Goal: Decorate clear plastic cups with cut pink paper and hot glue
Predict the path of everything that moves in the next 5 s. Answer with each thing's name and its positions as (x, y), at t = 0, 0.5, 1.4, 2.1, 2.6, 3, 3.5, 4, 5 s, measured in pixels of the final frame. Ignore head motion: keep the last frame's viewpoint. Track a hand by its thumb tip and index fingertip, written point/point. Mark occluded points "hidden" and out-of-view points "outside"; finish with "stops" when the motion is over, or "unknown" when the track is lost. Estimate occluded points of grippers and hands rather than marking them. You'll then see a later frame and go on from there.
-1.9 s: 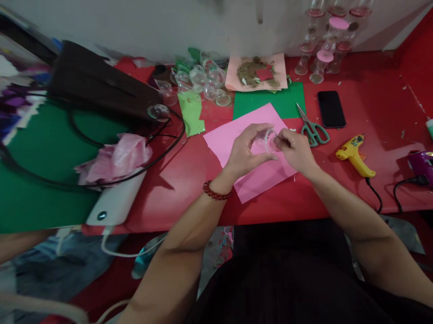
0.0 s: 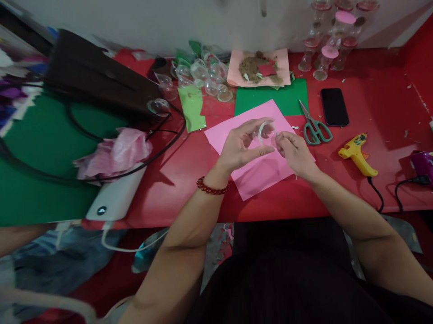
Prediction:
clear plastic cup: (266, 133) (259, 134) (262, 132) (262, 137) (254, 137) (256, 140) (264, 147) (265, 147) (269, 150)
left hand: (274, 155)/(275, 122) (267, 142)/(274, 131) (263, 123)/(269, 129) (261, 123)/(268, 135) (257, 114)/(260, 134) (257, 110)/(260, 136) (261, 114)/(270, 144) (265, 120)/(266, 149) (268, 122)/(274, 145)
right hand: (275, 138)/(283, 150) (277, 126)/(289, 146) (260, 138)/(273, 147) (271, 144)/(277, 153) (279, 126)/(290, 138) (261, 147)/(264, 145) (262, 147)/(266, 156) (257, 146)/(267, 157) (264, 145)/(263, 145)

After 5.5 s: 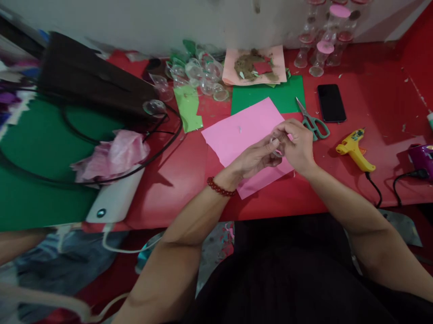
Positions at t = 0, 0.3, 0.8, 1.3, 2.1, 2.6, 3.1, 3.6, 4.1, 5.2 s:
clear plastic cup: (276, 148) (277, 146) (273, 144) (277, 143) (274, 138) (274, 144) (276, 141) (276, 142) (276, 141) (276, 147)
left hand: (280, 137)/(283, 144) (284, 142)/(287, 141) (272, 137)/(282, 135) (282, 141)/(281, 141) (284, 144)/(276, 129) (272, 130)/(280, 134) (278, 138)/(271, 127) (275, 136)/(273, 135) (275, 137)/(273, 135) (277, 139)/(279, 139)
right hand: (274, 129)/(272, 139) (277, 123)/(275, 133) (271, 127)/(271, 128) (277, 127)/(276, 135) (305, 107)/(293, 124) (273, 131)/(273, 132) (289, 113)/(286, 129) (278, 127)/(273, 134) (278, 118)/(285, 134) (287, 108)/(289, 132)

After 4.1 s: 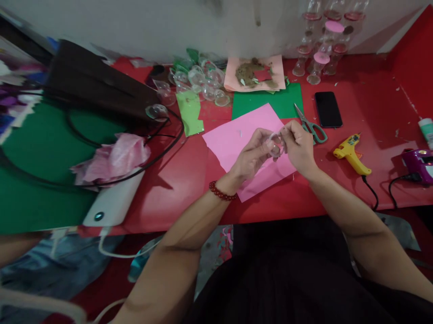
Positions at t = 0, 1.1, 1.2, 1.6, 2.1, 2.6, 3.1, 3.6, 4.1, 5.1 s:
clear plastic cup: (275, 145) (276, 151) (273, 146) (270, 144) (268, 143) (269, 144) (262, 130) (258, 130) (265, 136) (265, 148)
left hand: (275, 141)/(273, 140) (277, 143)/(278, 143) (271, 136)/(274, 137) (281, 151)/(275, 139) (272, 146)/(271, 136) (280, 153)/(273, 139) (267, 140)/(261, 119) (267, 145)/(256, 119) (273, 142)/(260, 130) (265, 147)/(268, 148)
right hand: (278, 124)/(284, 139) (286, 114)/(288, 136) (286, 116)/(286, 133) (275, 138)/(279, 142) (276, 135)/(275, 145) (276, 142)/(277, 146) (280, 131)/(277, 136) (282, 121)/(285, 138) (270, 136)/(264, 128) (271, 143)/(268, 148)

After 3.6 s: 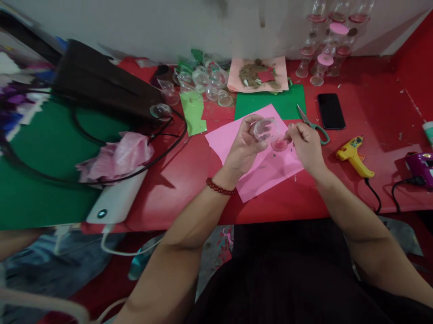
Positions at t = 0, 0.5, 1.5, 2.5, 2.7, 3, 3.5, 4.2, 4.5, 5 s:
clear plastic cup: (261, 131) (268, 137) (267, 149) stops
left hand: (269, 146)/(259, 120) (276, 143)/(263, 131) (268, 148)/(270, 149) (270, 146)/(269, 146) (268, 147)/(269, 147) (268, 146)/(269, 143) (267, 140)/(270, 145) (268, 142)/(268, 148) (263, 143)/(266, 147) (254, 134)/(255, 140)
right hand: (285, 122)/(287, 139) (273, 137)/(267, 129) (273, 144)/(270, 149) (274, 143)/(268, 147) (274, 143)/(268, 148) (274, 143)/(268, 147) (276, 141)/(270, 145) (277, 144)/(275, 153) (274, 146)/(273, 155) (277, 141)/(275, 147)

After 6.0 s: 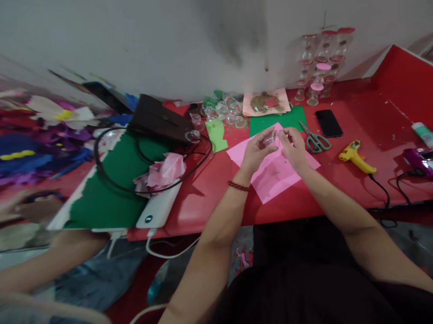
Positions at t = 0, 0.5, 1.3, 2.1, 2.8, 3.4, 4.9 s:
left hand: (279, 149)/(275, 128) (283, 149)/(280, 136) (280, 146)/(278, 133) (281, 150)/(279, 135) (268, 144)/(265, 125) (275, 148)/(270, 133) (272, 149)/(271, 129)
right hand: (274, 129)/(279, 137) (274, 136)/(282, 148) (273, 141)/(283, 149) unknown

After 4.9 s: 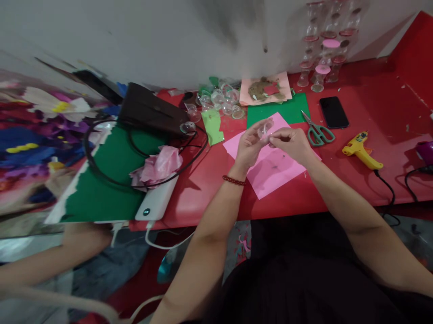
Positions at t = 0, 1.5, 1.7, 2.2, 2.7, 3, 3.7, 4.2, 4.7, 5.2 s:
left hand: (268, 142)/(267, 120) (266, 140)/(265, 119) (260, 135)/(262, 117) (266, 132)/(262, 112) (267, 132)/(260, 111) (270, 135)/(269, 118) (274, 137)/(274, 122) (269, 134)/(270, 119) (269, 136)/(271, 123) (259, 127)/(264, 119)
right hand: (267, 139)/(267, 142) (275, 124)/(275, 134) (284, 117)/(284, 133) (266, 138)/(264, 140) (266, 138)/(268, 143) (266, 134)/(274, 143) (271, 125)/(274, 139) (270, 140)/(271, 145) (273, 143)/(276, 148) (268, 133)/(277, 139)

